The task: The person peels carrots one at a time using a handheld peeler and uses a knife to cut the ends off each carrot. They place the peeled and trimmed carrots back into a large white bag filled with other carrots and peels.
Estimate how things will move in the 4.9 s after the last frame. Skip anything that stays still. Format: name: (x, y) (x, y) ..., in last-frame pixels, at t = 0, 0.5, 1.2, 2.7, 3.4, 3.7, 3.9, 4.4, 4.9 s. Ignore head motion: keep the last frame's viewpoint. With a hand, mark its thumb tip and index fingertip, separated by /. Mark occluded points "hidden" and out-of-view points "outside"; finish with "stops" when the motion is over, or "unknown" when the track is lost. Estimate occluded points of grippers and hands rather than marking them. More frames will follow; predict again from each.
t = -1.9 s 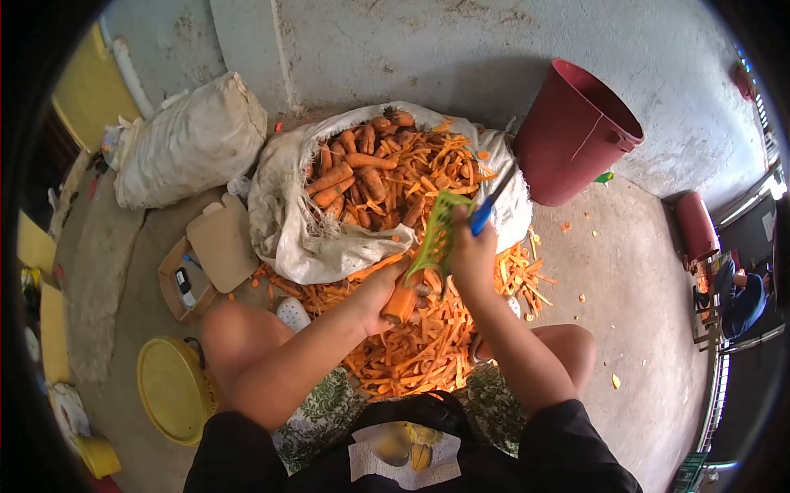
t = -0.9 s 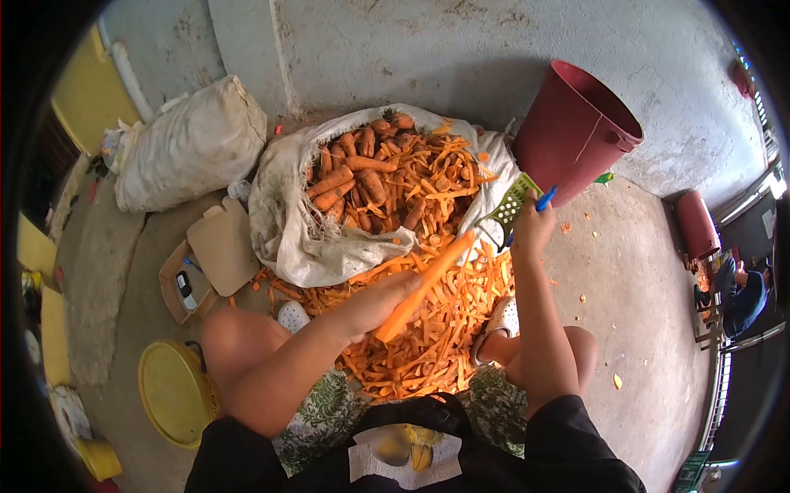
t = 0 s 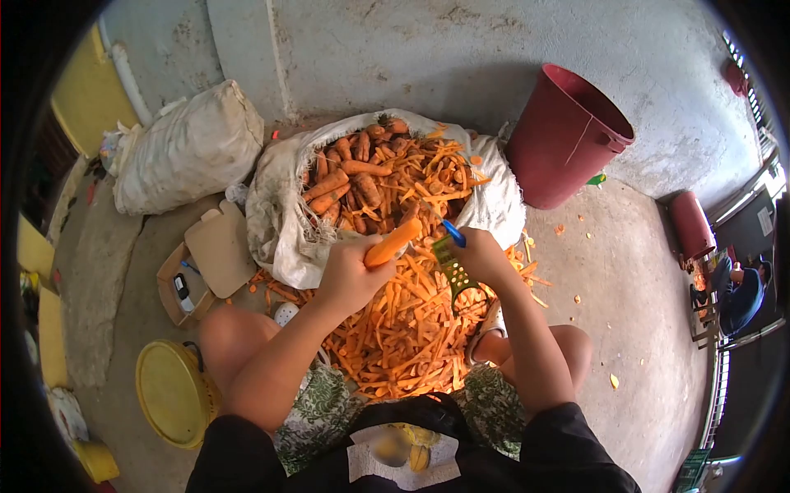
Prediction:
green peeler: (456, 271) (409, 304) (421, 278) (420, 304) (597, 156) (502, 253) (488, 253) (489, 250) (490, 246)
blue-handled knife: (447, 227) (434, 227) (416, 226) (433, 243) (626, 122) (526, 202) (503, 213) (483, 226) (487, 227)
slender carrot: (394, 243) (380, 248) (387, 247) hidden (592, 97) hidden hidden hidden hidden
left hand: (393, 260)/(382, 262) (403, 251)/(402, 231) (399, 265)/(395, 251) (390, 296)/(400, 243) (384, 285)/(388, 261) (388, 275)/(388, 264) (350, 294)/(346, 292) (346, 231)/(344, 230) (353, 201)/(347, 196)
right hand: (449, 245)/(455, 249) (391, 271)/(383, 260) (417, 246)/(423, 241) (411, 273)/(408, 268) (608, 128)/(598, 127) (501, 223)/(497, 225) (485, 229)/(488, 237) stops

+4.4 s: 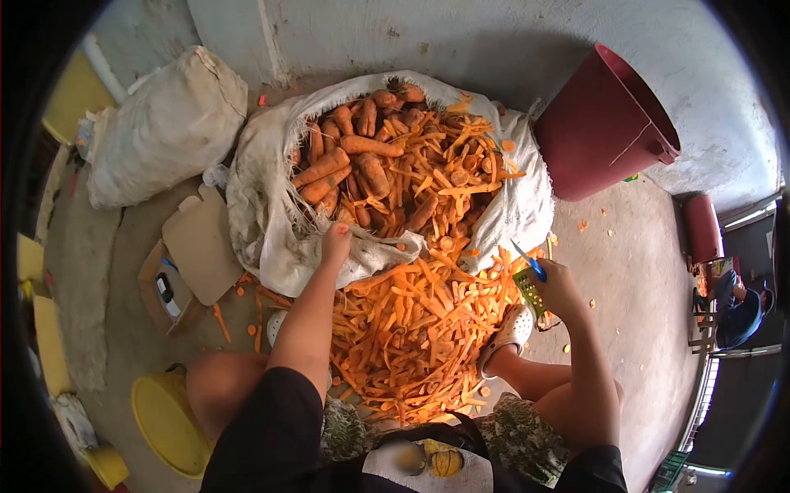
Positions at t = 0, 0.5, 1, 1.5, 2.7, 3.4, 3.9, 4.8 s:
green peeler: (533, 293) (533, 282) (531, 281) (539, 296) (476, 381) (481, 384) (536, 299) (459, 373)
blue-handled knife: (530, 260) (531, 255) (529, 255) (540, 264) (546, 330) (555, 335) (582, 287) (520, 329)
tapered carrot: hidden hidden (363, 187) (389, 172) (462, 416) (455, 406) (467, 421) (444, 402)
left hand: (347, 232)/(344, 229) (356, 190)/(348, 182) (370, 183)/(357, 180) (371, 131)/(394, 132) (456, 381)/(481, 390) (457, 362)/(481, 375) (465, 399)/(485, 410) (439, 368)/(464, 373)
right hand: (532, 277)/(536, 275) (530, 265)/(536, 266) (529, 265)/(533, 264) (540, 279)/(544, 276) (507, 344)/(501, 357) (519, 343)/(508, 355) (572, 276)/(558, 285) (493, 338)/(485, 352)

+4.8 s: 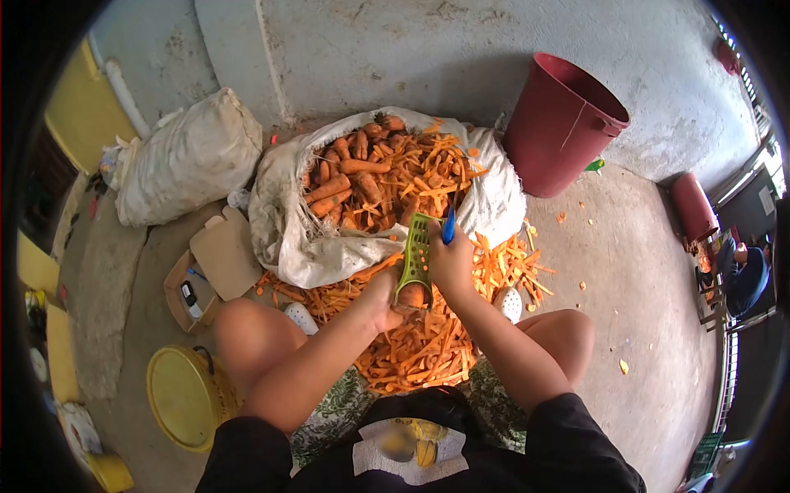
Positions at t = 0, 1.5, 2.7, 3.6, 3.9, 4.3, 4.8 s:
green peeler: (416, 256) (410, 258) (413, 260) (408, 263) (486, 210) (414, 259) (494, 209)
blue-handled knife: (451, 217) (451, 213) (446, 219) (439, 222) (521, 191) (456, 216) (534, 192)
left hand: (405, 262)/(424, 265) (401, 256)/(418, 262) (405, 261)/(422, 267) (399, 266)/(417, 269) (412, 278)/(434, 296) (403, 265)/(418, 276) (415, 277)/(432, 293)
right hand: (432, 223)/(432, 240) (426, 224)/(423, 234) (431, 224)/(431, 237) (418, 226)/(422, 241) (505, 190)/(500, 197) (428, 222)/(425, 234) (515, 190)/(511, 200)

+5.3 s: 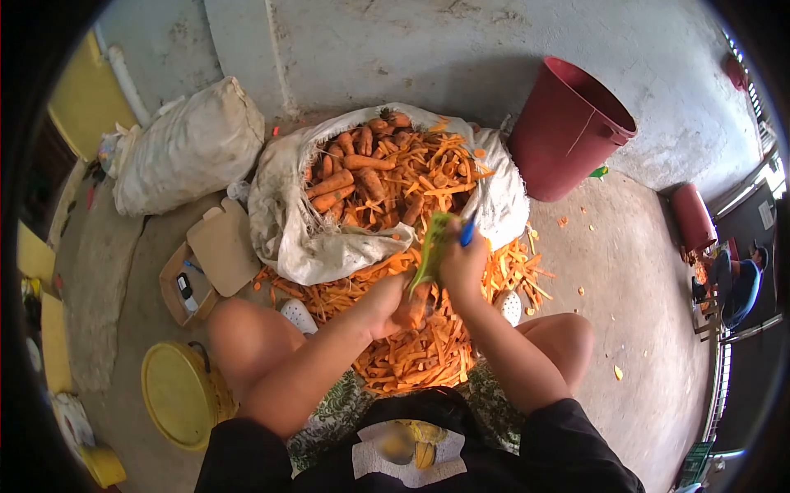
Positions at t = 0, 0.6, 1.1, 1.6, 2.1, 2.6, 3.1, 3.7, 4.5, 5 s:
green peeler: (430, 251) (420, 262) (492, 211) (486, 216) (422, 263) (506, 206) (453, 287) (422, 309) (434, 285) (437, 300)
blue-handled knife: (470, 226) (463, 222) (539, 197) (524, 204) (462, 229) (551, 191) (439, 237) (439, 231) (438, 225) (414, 251)
tapered carrot: (418, 302) (416, 300) (427, 289) (432, 304) (416, 300) (437, 291) (409, 255) (412, 263) (416, 270) (395, 244)
left hand: (414, 269)/(433, 280) (410, 262)/(429, 271) (419, 273)/(434, 288) (428, 288)/(440, 302) (409, 259)/(431, 264) (432, 282)/(440, 287) (410, 273)/(394, 271) (429, 274)/(428, 250) (413, 291)/(412, 267) (401, 269)/(399, 254)
right hand: (454, 221)/(448, 230) (442, 226)/(436, 237) (518, 192)/(504, 204) (511, 196)/(500, 209) (443, 226)/(443, 243) (532, 188)/(520, 200) (443, 250)/(451, 256) (398, 270)/(391, 262) (427, 238)/(432, 247) (426, 266)/(433, 262)

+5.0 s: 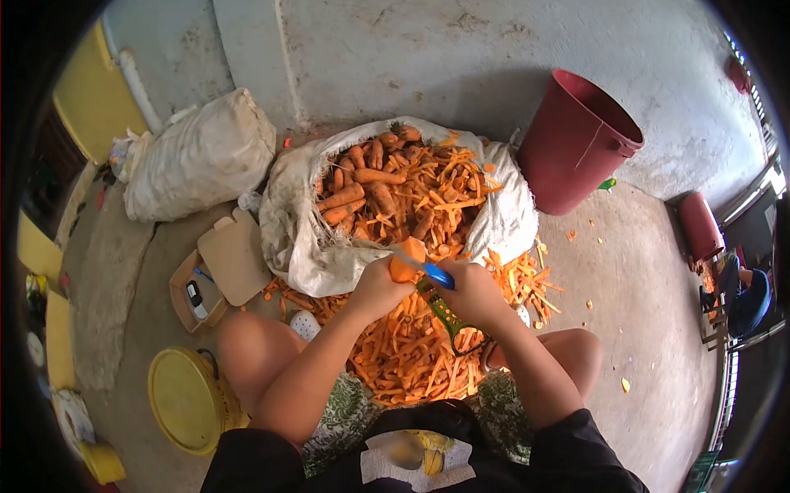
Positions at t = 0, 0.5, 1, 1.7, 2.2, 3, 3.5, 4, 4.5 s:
green peeler: (447, 316) (444, 313) (460, 288) (633, 134) (516, 263) (506, 271) (512, 277) (514, 282) (519, 284)
blue-handled knife: (425, 267) (431, 267) (476, 240) (661, 116) (544, 219) (500, 248) (506, 254) (510, 260) (516, 259)
tapered carrot: (406, 260) (410, 262) (414, 276) (599, 110) hidden hidden hidden hidden hidden
left hand: (412, 284)/(410, 270) (413, 280)/(409, 261) (419, 298)/(416, 284) (403, 322)/(395, 301) (402, 305)/(395, 297) (387, 248)/(383, 242) (399, 260)/(390, 265) (376, 256)/(368, 262) (337, 233)/(333, 237)
right hand: (437, 282)/(443, 278) (440, 279)/(444, 278) (453, 257)/(448, 263) (641, 115)/(638, 119) (520, 231)/(513, 234) (497, 256)/(504, 260) (502, 260)/(510, 264) (505, 267)/(513, 271) (512, 266)/(517, 269)

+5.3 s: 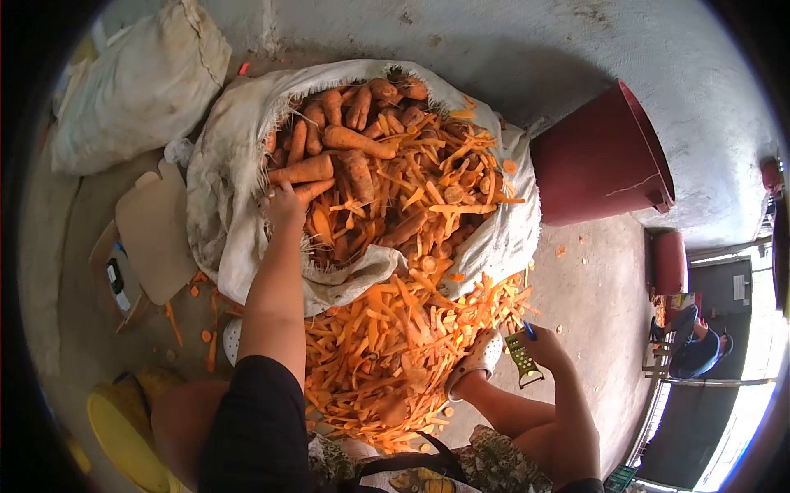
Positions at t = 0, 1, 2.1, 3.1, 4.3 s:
green peeler: (522, 357) (606, 401) (500, 395) (556, 336) (472, 459)
blue-handled knife: (526, 327) (669, 369) (557, 373) (604, 325) (550, 420)
large thick carrot: (302, 171) (521, 430) (444, 434) (456, 474) (428, 451)
left hand: (298, 203)/(283, 187) outside/(545, 448) (457, 444)/(481, 442) (460, 483)/(466, 483) (450, 450)/(470, 451)
right hand: (521, 336)/(525, 338) (651, 378)/(630, 369) (545, 375)/(534, 373) (591, 330)/(578, 328) (527, 432)/(509, 427)

